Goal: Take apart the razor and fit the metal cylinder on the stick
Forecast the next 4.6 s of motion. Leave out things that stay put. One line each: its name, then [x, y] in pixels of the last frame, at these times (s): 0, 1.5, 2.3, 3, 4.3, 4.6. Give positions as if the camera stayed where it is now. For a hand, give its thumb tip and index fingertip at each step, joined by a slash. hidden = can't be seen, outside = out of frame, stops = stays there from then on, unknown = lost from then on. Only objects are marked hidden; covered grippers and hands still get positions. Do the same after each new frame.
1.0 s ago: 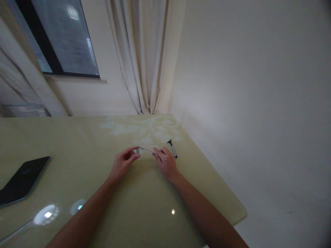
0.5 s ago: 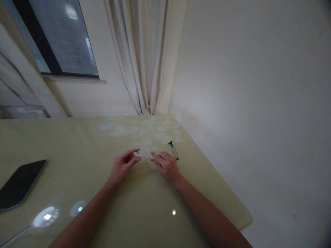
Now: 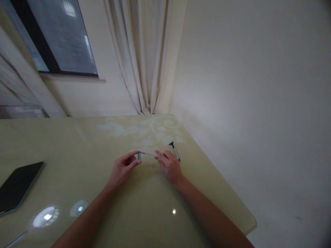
right hand: [155, 159]/[153, 151] [155, 160]/[152, 157] [155, 161]/[153, 162] [154, 161]/[153, 163] [153, 160]/[153, 166] [153, 161]/[151, 165]

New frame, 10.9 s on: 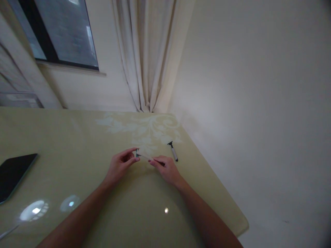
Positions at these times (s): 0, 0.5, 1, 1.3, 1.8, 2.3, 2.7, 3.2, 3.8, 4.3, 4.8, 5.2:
small thin brush: [151, 160] [150, 161] [154, 157] [153, 157] [156, 155] [152, 157] [152, 156] [154, 156] [156, 155] [150, 161] [154, 156] [169, 144]
right hand: [150, 161]/[148, 163] [150, 161]/[148, 164] [152, 159]/[150, 162] [152, 159]/[150, 162] [153, 157]/[153, 164] [151, 159]/[151, 165] [151, 159]/[153, 165] [152, 158]/[152, 164] [153, 158]/[153, 164] [150, 161]/[150, 166] [151, 160]/[152, 164] [168, 146]/[166, 151]

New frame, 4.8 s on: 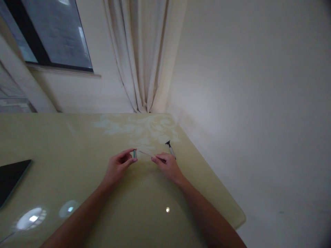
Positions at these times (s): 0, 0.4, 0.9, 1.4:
razor blade cartridge: [134, 154] [136, 155] [156, 148] [161, 148]
small thin brush: [153, 156] [166, 144] [177, 141] [176, 145]
left hand: [137, 158]/[136, 151] [138, 158]/[137, 152] [158, 151]/[155, 146] [163, 151]/[159, 146]
right hand: [150, 160]/[150, 164] [166, 145]/[164, 151] [178, 143]/[176, 144] [178, 148]/[175, 150]

